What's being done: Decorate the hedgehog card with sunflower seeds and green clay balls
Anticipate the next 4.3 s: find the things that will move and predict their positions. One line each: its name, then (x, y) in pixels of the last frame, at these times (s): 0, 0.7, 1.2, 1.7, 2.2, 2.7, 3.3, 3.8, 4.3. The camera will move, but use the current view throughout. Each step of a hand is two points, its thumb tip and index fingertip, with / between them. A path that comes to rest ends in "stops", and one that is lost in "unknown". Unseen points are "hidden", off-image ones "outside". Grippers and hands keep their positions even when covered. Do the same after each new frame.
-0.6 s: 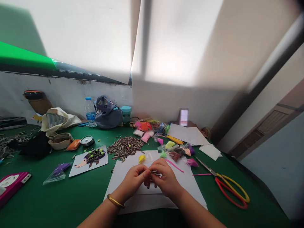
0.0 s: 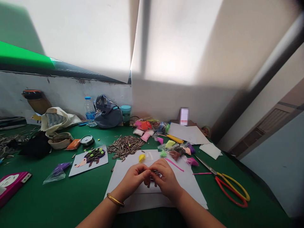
left hand: (152, 170)/(150, 178) (153, 172)/(151, 177) (145, 162)/(147, 158) (127, 154)/(141, 150) (122, 154)/(139, 149) (124, 154)/(142, 150) stops
right hand: (150, 172)/(148, 173) (152, 172)/(148, 173) (154, 170)/(150, 168) (139, 188)/(135, 172) (135, 207)/(133, 173) (134, 212)/(133, 175) (134, 209)/(133, 176) (133, 210)/(131, 178) (135, 202)/(134, 174)

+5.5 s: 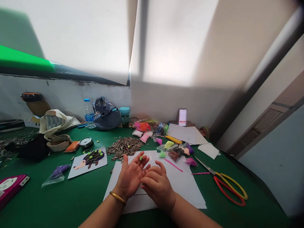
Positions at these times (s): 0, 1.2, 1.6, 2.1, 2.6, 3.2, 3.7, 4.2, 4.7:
green clay ball: (141, 158) hidden hidden hidden hidden (148, 172) hidden hidden hidden
left hand: (128, 153)/(143, 151) (146, 180)/(147, 180) (145, 180)/(148, 182) (146, 179)/(148, 182) (146, 180)/(148, 182) (148, 173)/(149, 161) (154, 178)/(152, 181) (154, 178)/(151, 184) (152, 179)/(151, 183)
right hand: (142, 183)/(141, 183) (155, 178)/(154, 177) (152, 181)/(152, 179) (151, 181)/(152, 180) (150, 182)/(151, 179) (152, 177)/(149, 171) (152, 178)/(151, 178) (153, 178)/(151, 179) (156, 179)/(153, 180)

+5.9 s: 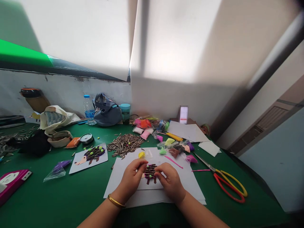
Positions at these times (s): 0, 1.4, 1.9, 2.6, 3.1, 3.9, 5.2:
left hand: (146, 165)/(148, 164) (132, 152)/(147, 151) (129, 152)/(145, 149) (132, 152)/(146, 151) (135, 150)/(137, 148) (136, 153)/(136, 151) (137, 153)/(137, 152)
right hand: (156, 172)/(154, 172) (139, 213)/(137, 171) (138, 226)/(134, 180) (145, 184)/(134, 177) (161, 162)/(158, 162) (161, 166)/(159, 166) (158, 167)/(157, 167)

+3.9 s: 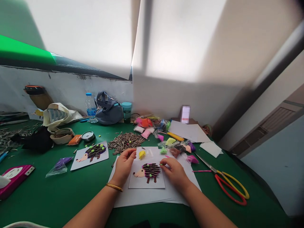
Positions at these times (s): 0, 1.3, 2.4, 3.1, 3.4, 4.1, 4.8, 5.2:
left hand: (137, 152)/(136, 150) (138, 152)/(137, 151) (139, 153)/(139, 151) (146, 169)/(148, 170) (145, 168)/(148, 168) (147, 169)/(149, 170) (145, 169)/(149, 169) (146, 170)/(148, 171)
right hand: (162, 165)/(160, 165) (159, 166)/(157, 167) (155, 165)/(152, 166) (159, 164)/(156, 164) stops

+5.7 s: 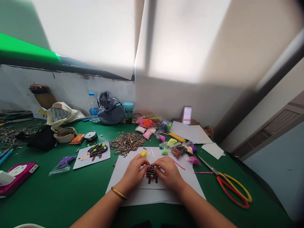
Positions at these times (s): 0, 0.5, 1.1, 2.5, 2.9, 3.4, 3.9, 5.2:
left hand: (148, 165)/(149, 167) (146, 169)/(147, 170) (146, 172)/(146, 174) (146, 171)/(145, 175) (145, 172)/(146, 175) (127, 152)/(129, 154) (131, 144)/(132, 143) (129, 145)/(131, 145)
right hand: (155, 167)/(153, 167) (154, 165)/(151, 165) (157, 167)/(154, 167) (153, 171)/(150, 171) (158, 164)/(154, 164) (160, 161)/(157, 163) stops

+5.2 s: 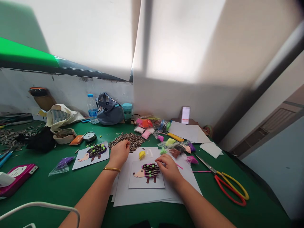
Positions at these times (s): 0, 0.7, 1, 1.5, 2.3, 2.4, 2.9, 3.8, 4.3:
left hand: (128, 145)/(130, 145) (154, 164)/(152, 169) (155, 166)/(155, 170) (154, 163)/(153, 171) (156, 175)/(157, 172) (156, 174)/(158, 173) (156, 172)/(158, 175) stops
right hand: (158, 161)/(155, 162) (154, 167)/(151, 162) (155, 166)/(154, 166) (156, 165)/(155, 164) (163, 169)/(161, 169) (163, 169)/(161, 169) (163, 174)/(161, 174) stops

